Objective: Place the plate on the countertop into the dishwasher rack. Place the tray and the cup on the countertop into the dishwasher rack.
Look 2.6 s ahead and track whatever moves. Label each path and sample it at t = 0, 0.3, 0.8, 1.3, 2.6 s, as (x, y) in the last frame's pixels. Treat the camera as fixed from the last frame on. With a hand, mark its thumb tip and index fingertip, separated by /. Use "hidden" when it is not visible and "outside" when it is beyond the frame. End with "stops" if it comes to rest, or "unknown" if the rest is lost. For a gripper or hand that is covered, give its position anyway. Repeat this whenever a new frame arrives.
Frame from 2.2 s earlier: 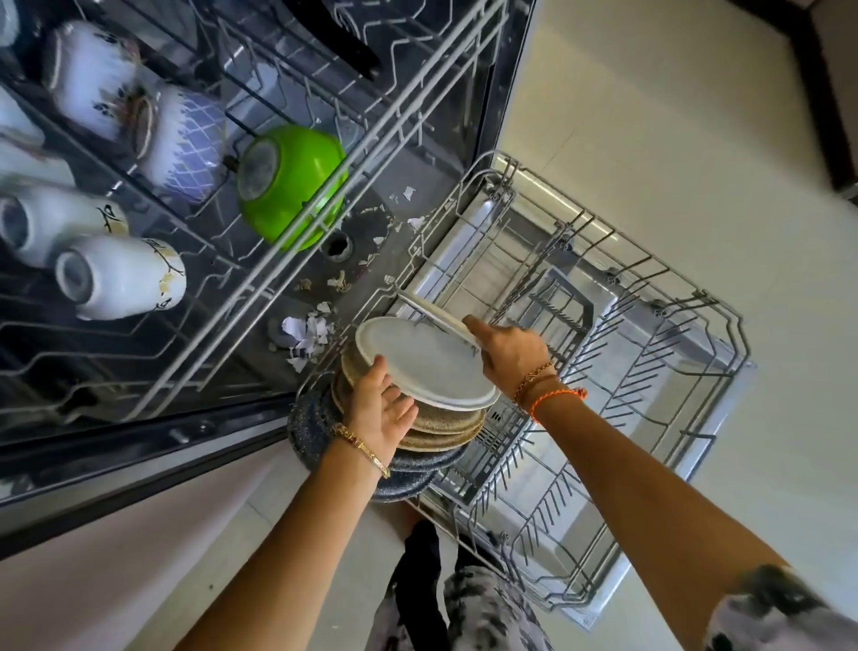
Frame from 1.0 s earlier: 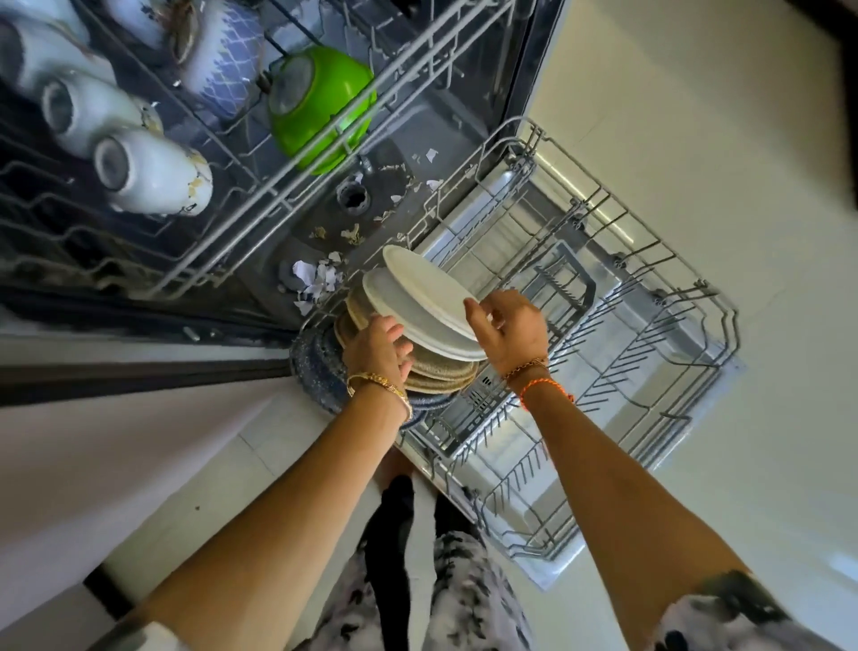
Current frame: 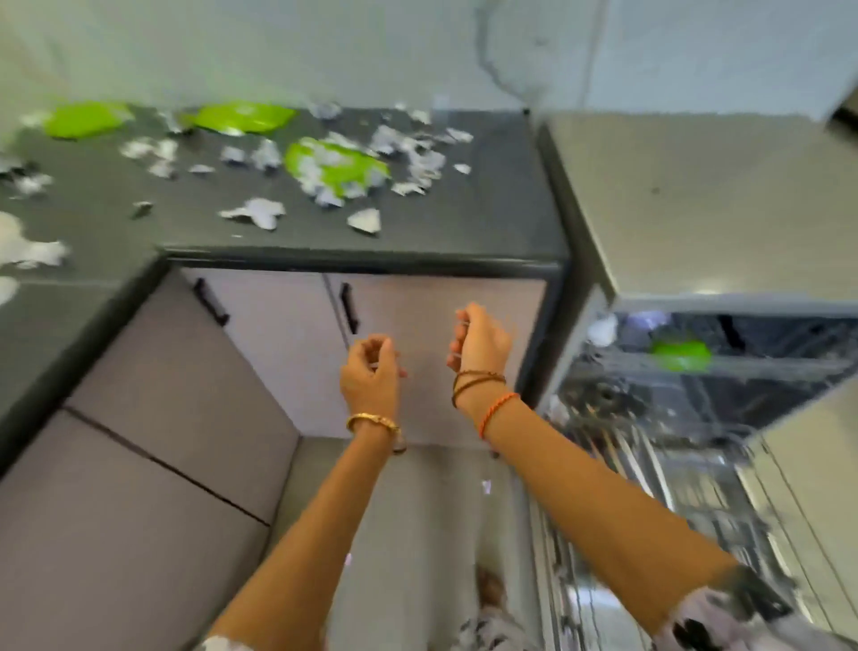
left hand: (384, 340)/(389, 344) (134, 293)/(120, 279) outside outside outside
right hand: (468, 309)/(454, 315) (216, 247)/(213, 262) outside outside outside

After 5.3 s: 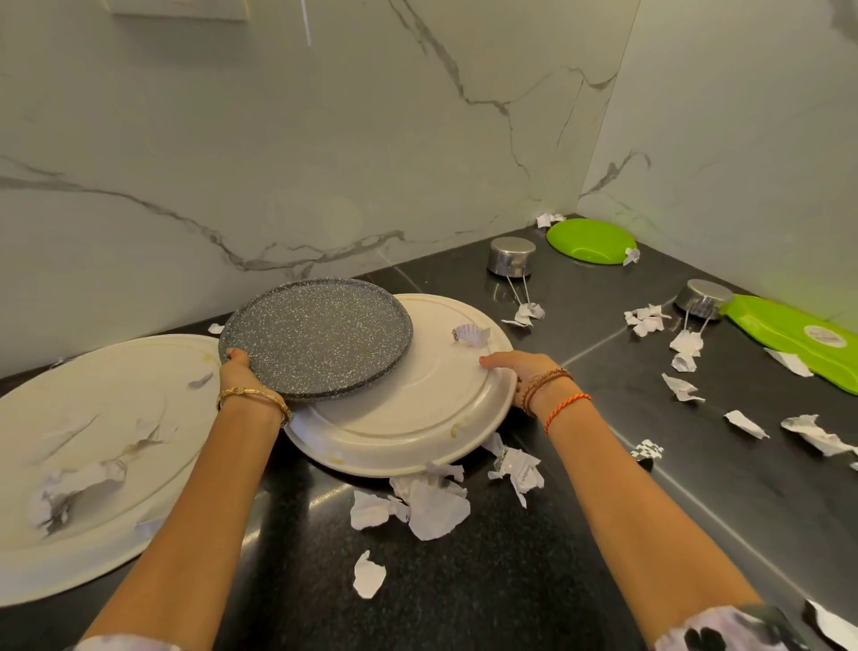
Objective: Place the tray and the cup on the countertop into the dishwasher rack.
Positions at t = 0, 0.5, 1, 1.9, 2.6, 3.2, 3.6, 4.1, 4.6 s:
gray speckled round tray: hidden (322, 325) (331, 341) (552, 306) (611, 295) (613, 300) (783, 383) hidden hidden
steel measuring cup: (702, 299) (702, 299) (702, 299) (702, 299) (705, 298) (750, 284) outside hidden hidden
right hand: (469, 367)/(490, 365) (472, 367)/(505, 362) (475, 370)/(504, 365) (707, 352)/(700, 342) (670, 315)/(696, 329) (757, 295)/(747, 318) outside unknown

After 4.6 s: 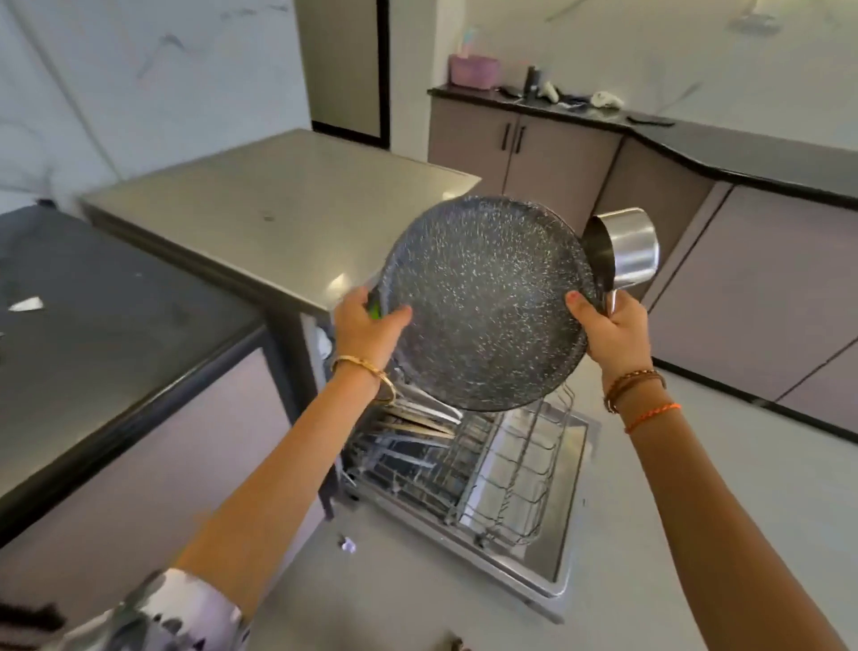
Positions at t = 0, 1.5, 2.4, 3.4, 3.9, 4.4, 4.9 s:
gray speckled round tray: (488, 303) (447, 357) (439, 365) (435, 377) (442, 372) stops
steel measuring cup: (621, 248) (464, 314) (456, 326) (449, 341) (487, 369) (505, 393) (515, 413)
left hand: (411, 302)/(397, 298) (428, 341)/(431, 330) (416, 346)/(427, 341) (414, 362)/(428, 345) (432, 361)/(440, 337) (463, 391)/(474, 370) (475, 409)/(466, 399)
right hand: (567, 297)/(567, 297) (472, 341)/(473, 338) (460, 344)/(462, 350) (445, 366)/(451, 362) (486, 387)/(499, 388) (510, 410)/(518, 408) (511, 447)/(516, 445)

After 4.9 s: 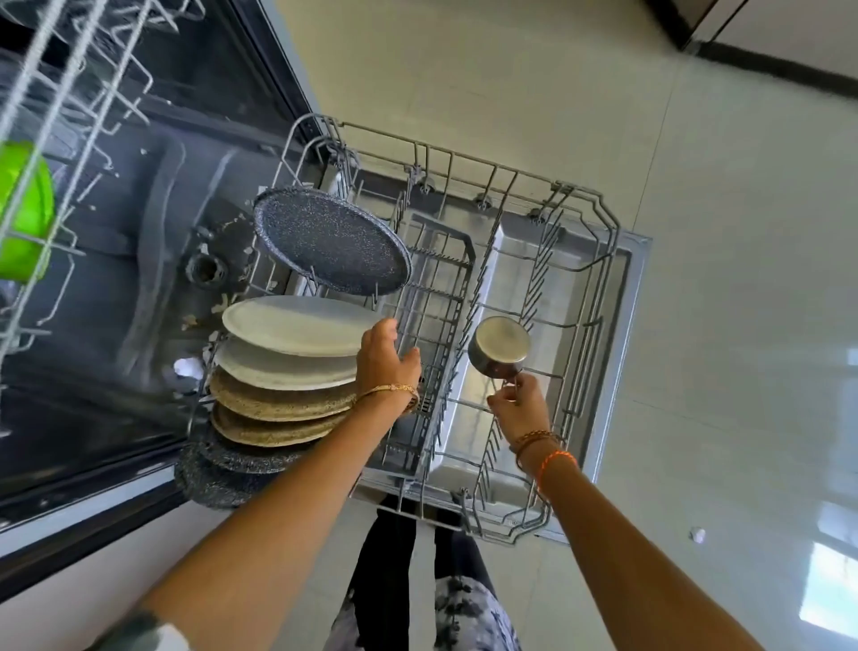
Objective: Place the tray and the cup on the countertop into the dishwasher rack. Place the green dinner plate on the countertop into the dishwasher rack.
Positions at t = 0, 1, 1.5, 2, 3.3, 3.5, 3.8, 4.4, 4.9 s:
steel measuring cup: (499, 346) (491, 409) (486, 378) (480, 382) (419, 362) (415, 366) (409, 370) hidden hidden
left hand: (412, 343)/(393, 316) (447, 376)/(440, 349) (447, 377)/(443, 353) (436, 374)/(437, 351) (372, 358)/(391, 334) (369, 359)/(386, 336) (357, 391)/(371, 360) outside/(38, 638) unknown
right hand: (496, 398)/(505, 381) (517, 432)/(508, 401) (474, 418)/(491, 391) (465, 423)/(489, 392) (401, 414)/(412, 395) (392, 409)/(414, 397) (398, 436)/(414, 396) outside/(244, 605) unknown

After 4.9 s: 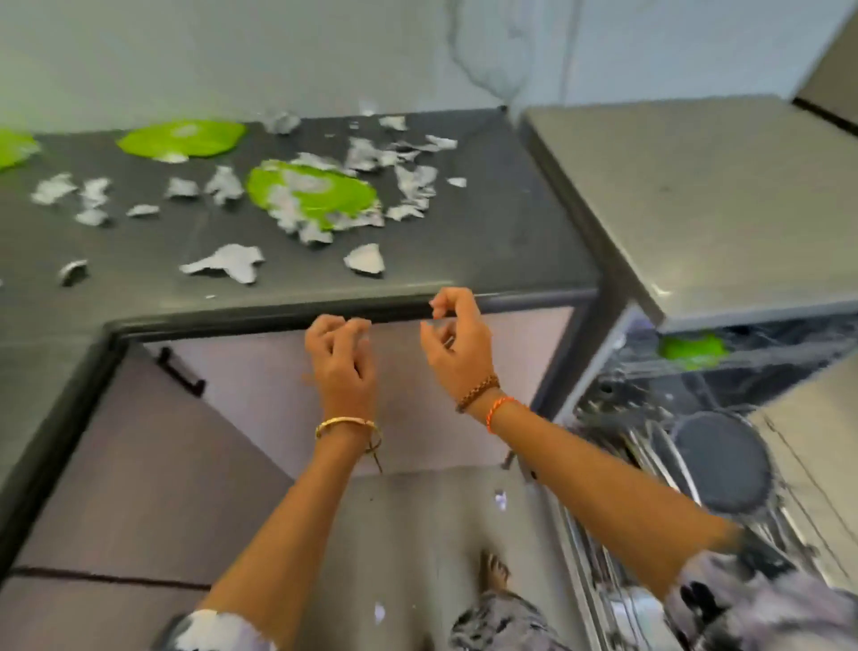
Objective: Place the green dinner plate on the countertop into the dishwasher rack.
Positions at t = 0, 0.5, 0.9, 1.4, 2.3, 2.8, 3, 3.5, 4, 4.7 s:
green leaf-shaped plate: (311, 192) (311, 192) (311, 192) (308, 190) (307, 184) (305, 180) (304, 180) (275, 121) (256, 70) (230, 60)
left hand: (360, 335)/(366, 326) (200, 219)/(178, 208) (220, 178)/(233, 188) (273, 169)/(267, 174) (269, 181)/(259, 190) (270, 169)/(271, 184) (264, 173)/(269, 179) (245, 96)/(236, 87) (224, 42)/(212, 38) (192, 65)/(199, 71)
right hand: (425, 325)/(431, 312) (253, 188)/(256, 178) (318, 171)/(343, 187) (312, 191)/(350, 179) (318, 189)/(356, 178) (318, 185)/(354, 183) (315, 186)/(352, 184) (348, 132)/(356, 160) (313, 90)/(309, 81) (305, 41)/(303, 45)

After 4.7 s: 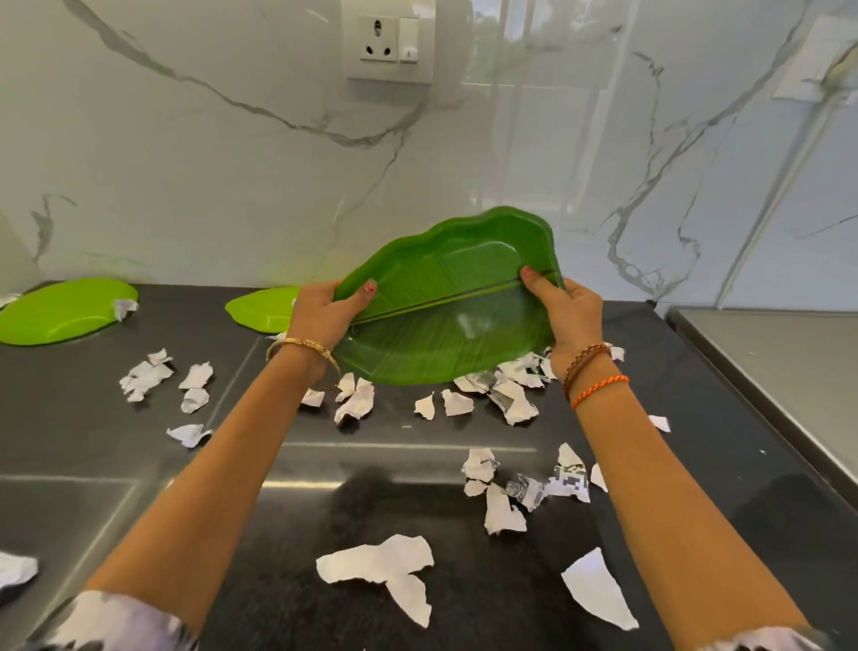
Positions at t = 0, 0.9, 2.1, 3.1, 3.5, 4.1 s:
green leaf-shaped plate: (445, 301) (229, 275) (389, 277) outside outside outside
green leaf-shaped plate with sticker: (264, 309) (312, 313) (505, 243) outside hidden outside
left hand: (373, 282)/(374, 285) (219, 315)/(216, 307) (355, 289)/(351, 289) outside outside outside
right hand: (519, 270)/(519, 276) (347, 286)/(330, 305) (530, 266)/(525, 262) unknown

